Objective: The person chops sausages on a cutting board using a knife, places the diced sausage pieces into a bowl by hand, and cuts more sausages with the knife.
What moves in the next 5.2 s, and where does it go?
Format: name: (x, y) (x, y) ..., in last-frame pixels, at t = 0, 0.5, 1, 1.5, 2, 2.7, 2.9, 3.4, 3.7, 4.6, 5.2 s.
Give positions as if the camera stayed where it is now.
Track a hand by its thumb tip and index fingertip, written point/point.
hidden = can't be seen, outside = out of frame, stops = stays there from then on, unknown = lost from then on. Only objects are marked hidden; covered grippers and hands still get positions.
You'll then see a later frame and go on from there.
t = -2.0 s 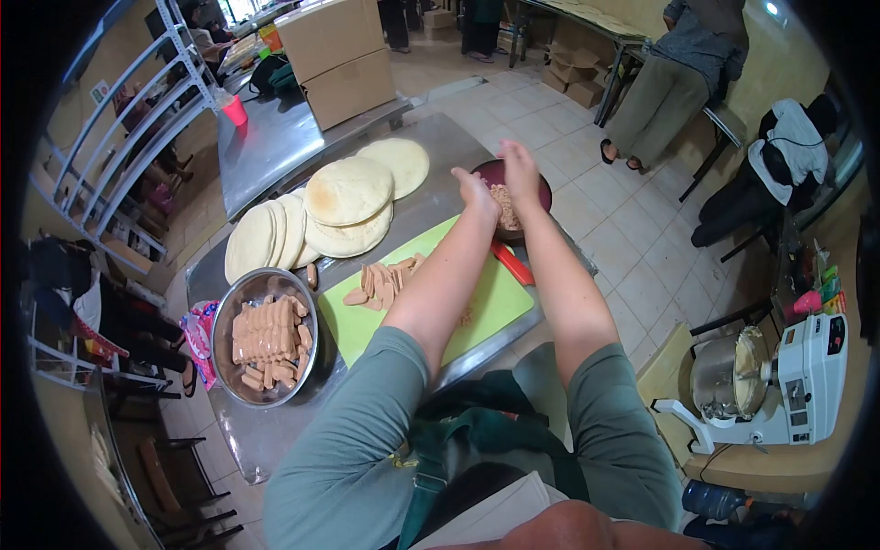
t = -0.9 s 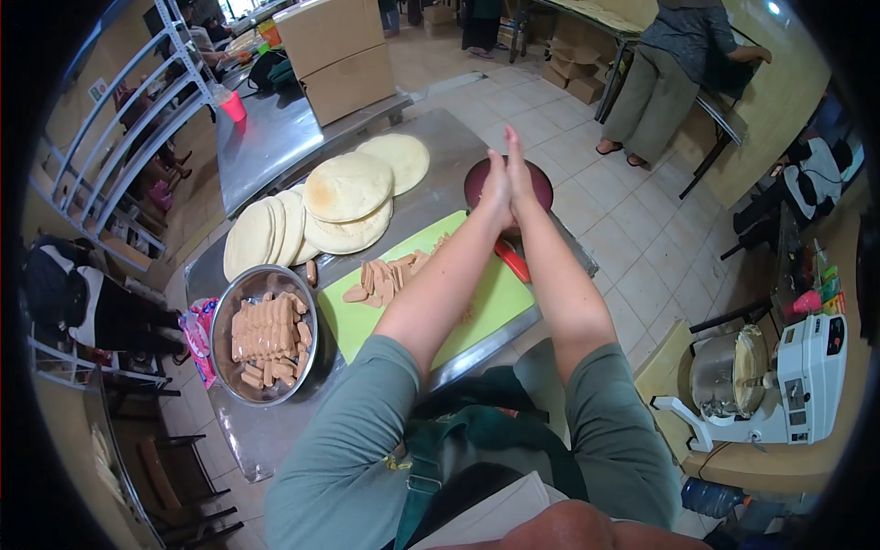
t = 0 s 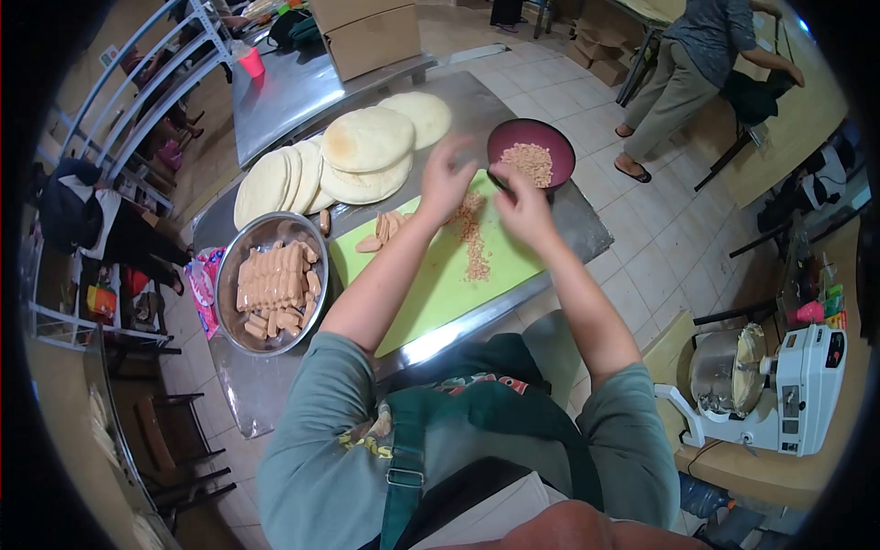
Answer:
handful of diced sausage: (472, 231) (454, 212) (450, 234) (473, 222) (510, 155) (522, 163) (522, 163) (522, 163) (522, 163) (522, 163) hidden
small handful of diced sausage: hidden hidden hidden hidden (474, 234) (474, 234) (474, 234) (474, 234) (474, 234) (484, 259) (523, 144)
left hand: (470, 167)/(469, 139) (437, 251)/(426, 227) unknown
right hand: (497, 196)/(495, 169) (451, 244)/(463, 203) (447, 239)/(448, 229) (461, 200)/(468, 203) (500, 123)/(502, 127) (531, 100)/(534, 101) (521, 102)/(524, 110) (505, 116)/(517, 117) (474, 229)/(479, 196) (482, 267)/(477, 259) (534, 119)/(530, 116)

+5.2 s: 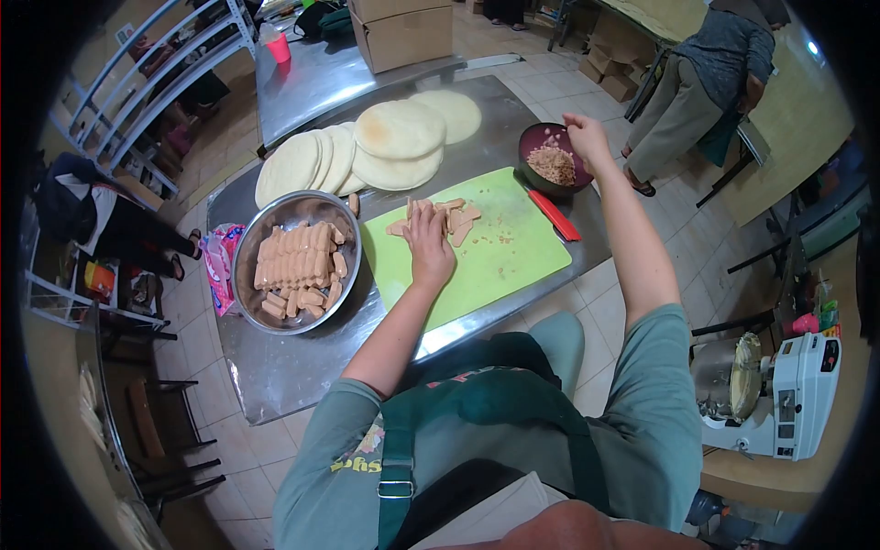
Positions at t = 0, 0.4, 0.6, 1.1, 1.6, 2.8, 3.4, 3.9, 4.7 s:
orange utility knife: (549, 209) (549, 209) (549, 209) (541, 205) (520, 214) (499, 217) (471, 246) (474, 263) (480, 277)
short sausage piece: hidden hidden hidden hidden (401, 226) (416, 280) (425, 286) stops
right hand: (564, 124)/(560, 120) (558, 149)/(554, 136) (558, 155)/(553, 143) (547, 228)/(546, 207) (536, 235)/(530, 213) (504, 234)/(501, 219) (480, 271)/(473, 240) (483, 286)/(478, 263) (490, 293)/(485, 274)

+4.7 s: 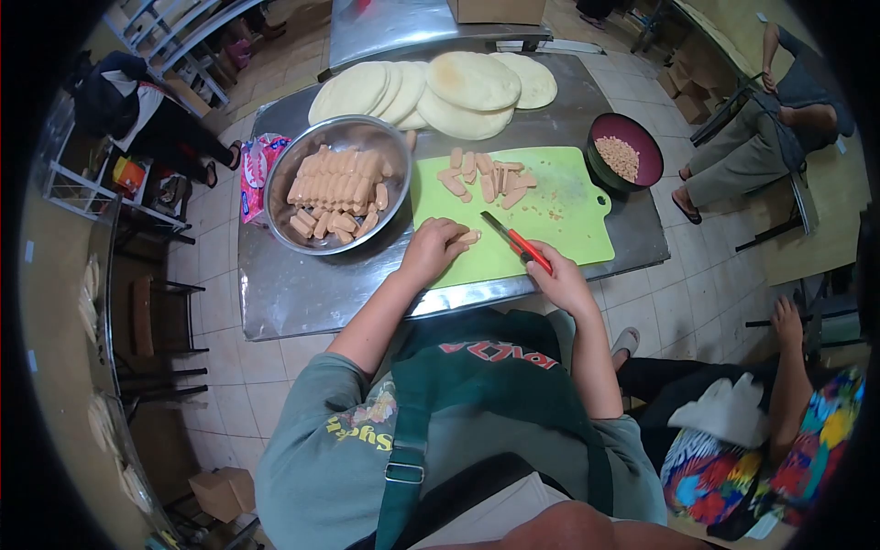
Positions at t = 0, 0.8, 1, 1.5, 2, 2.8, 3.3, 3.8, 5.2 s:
orange utility knife: (523, 245) (510, 257) (500, 255) (493, 250) (489, 245) (516, 266) (492, 251) (499, 266) (489, 249)
left hand: (467, 247)/(466, 232) (459, 246)/(467, 237) (463, 246)/(471, 237) (470, 250)/(474, 240) (477, 247)/(475, 240) (477, 252)/(477, 246) stops
right hand: (529, 264)/(528, 244) (522, 283)/(521, 261) (513, 281)/(513, 258) (507, 281)/(502, 250) (508, 285)/(494, 244) (529, 301)/(525, 265) (507, 286)/(501, 250) (513, 300)/(506, 265) (505, 278)/(496, 243)

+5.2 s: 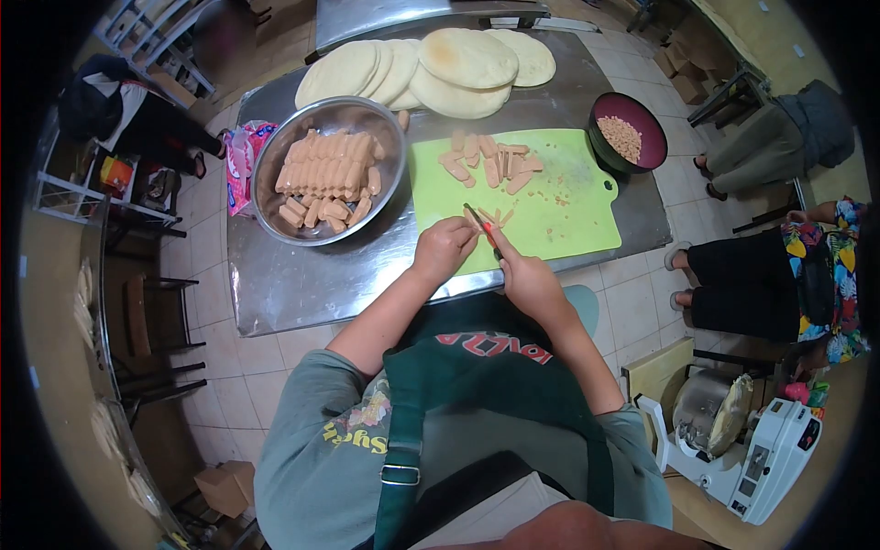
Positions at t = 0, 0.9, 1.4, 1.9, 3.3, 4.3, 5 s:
orange utility knife: (490, 234) (528, 266) (521, 251) (504, 256) (480, 237) (545, 259) (579, 253)
short sausage piece: (473, 220) (481, 223) (458, 232) (461, 226) (463, 225) (472, 222) (490, 210)
left hand: (475, 238)/(474, 234) (476, 229)/(471, 217) (451, 235)/(450, 230) (455, 234)/(453, 229) (462, 235)/(459, 229) (466, 230)/(465, 207) (484, 220)/(481, 206)
right hand: (506, 264)/(496, 227) (544, 297)/(535, 261) (537, 285)/(532, 249) (522, 287)/(514, 252) (494, 267)/(489, 233) (556, 294)/(550, 257) (586, 287)/(588, 249)

